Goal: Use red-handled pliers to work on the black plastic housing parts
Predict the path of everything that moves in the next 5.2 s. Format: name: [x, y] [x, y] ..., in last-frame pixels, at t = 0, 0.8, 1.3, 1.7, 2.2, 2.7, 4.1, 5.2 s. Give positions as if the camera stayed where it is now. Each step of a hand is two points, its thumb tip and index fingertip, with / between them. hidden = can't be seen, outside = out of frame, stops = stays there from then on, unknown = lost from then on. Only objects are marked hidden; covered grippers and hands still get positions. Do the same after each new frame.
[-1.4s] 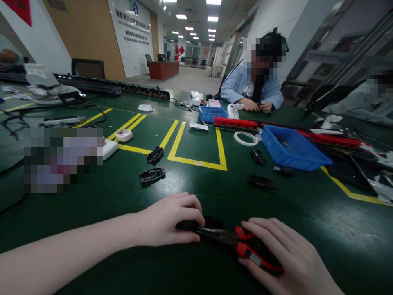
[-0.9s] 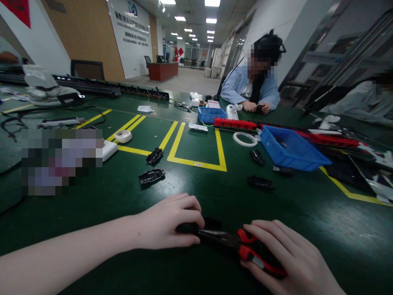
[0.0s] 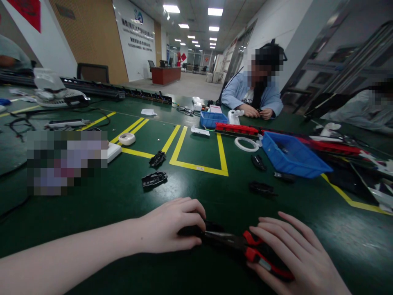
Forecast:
red-handled needle-nose pliers: [247, 246] [243, 264] [255, 256] [263, 264] [258, 248] [239, 210] [240, 202] [239, 205]
black plastic housing: [201, 230] [206, 232] [202, 221] [206, 231] [203, 229] [206, 220] [210, 206] [211, 209]
left hand: [197, 243]/[204, 235] [198, 242]/[205, 234] [200, 239]/[202, 224] [198, 238]/[209, 230] [201, 239]/[209, 225] [212, 237]/[209, 220] [220, 223]/[217, 194] [214, 224]/[225, 196]
right hand: [256, 253]/[251, 229] [259, 259]/[242, 239] [261, 253]/[247, 229] [263, 250]/[247, 234] [265, 239]/[252, 220] [238, 207]/[235, 195] [237, 207]/[242, 192] [237, 211]/[239, 196]

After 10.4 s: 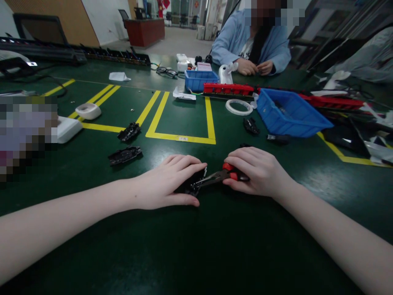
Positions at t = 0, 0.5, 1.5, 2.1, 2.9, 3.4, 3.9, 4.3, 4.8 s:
left hand: [199, 202]/[210, 167] [199, 203]/[210, 169] [200, 204]/[209, 175] [197, 199]/[208, 176] [196, 198]/[198, 184] [195, 198]/[196, 185] [194, 199]/[196, 185] [194, 198]/[195, 186] [193, 193]/[200, 183]

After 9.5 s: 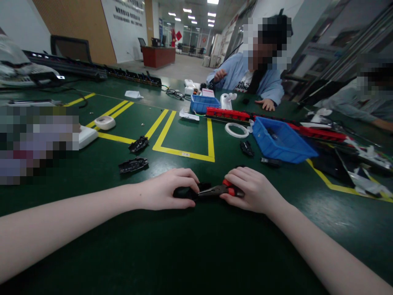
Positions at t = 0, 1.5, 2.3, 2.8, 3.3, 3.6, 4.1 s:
left hand: [194, 205]/[199, 197] [193, 209]/[195, 201] stops

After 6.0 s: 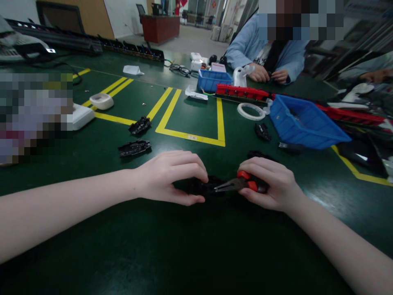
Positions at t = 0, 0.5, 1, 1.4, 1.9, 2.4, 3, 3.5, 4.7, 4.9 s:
black plastic housing: [203, 187] [198, 188] [198, 187] [199, 187] [200, 188] [197, 187] [196, 179] [196, 180] [196, 178] [194, 180]
left hand: [202, 196]/[207, 183] [198, 197]/[198, 187] [199, 197]/[197, 186] [201, 189]/[202, 189] [203, 191]/[206, 191] [200, 190]/[202, 191] [198, 183]/[199, 185] [199, 189]/[202, 186] [202, 186]/[203, 187] [202, 193]/[205, 186]
right hand: [238, 187]/[239, 176] [233, 190]/[237, 178] [232, 189]/[236, 176] [232, 189]/[237, 175] [231, 190]/[236, 177] [235, 188]/[240, 174] [233, 188]/[237, 174] [233, 188]/[237, 174] [233, 184]/[238, 170] [233, 183]/[238, 168]

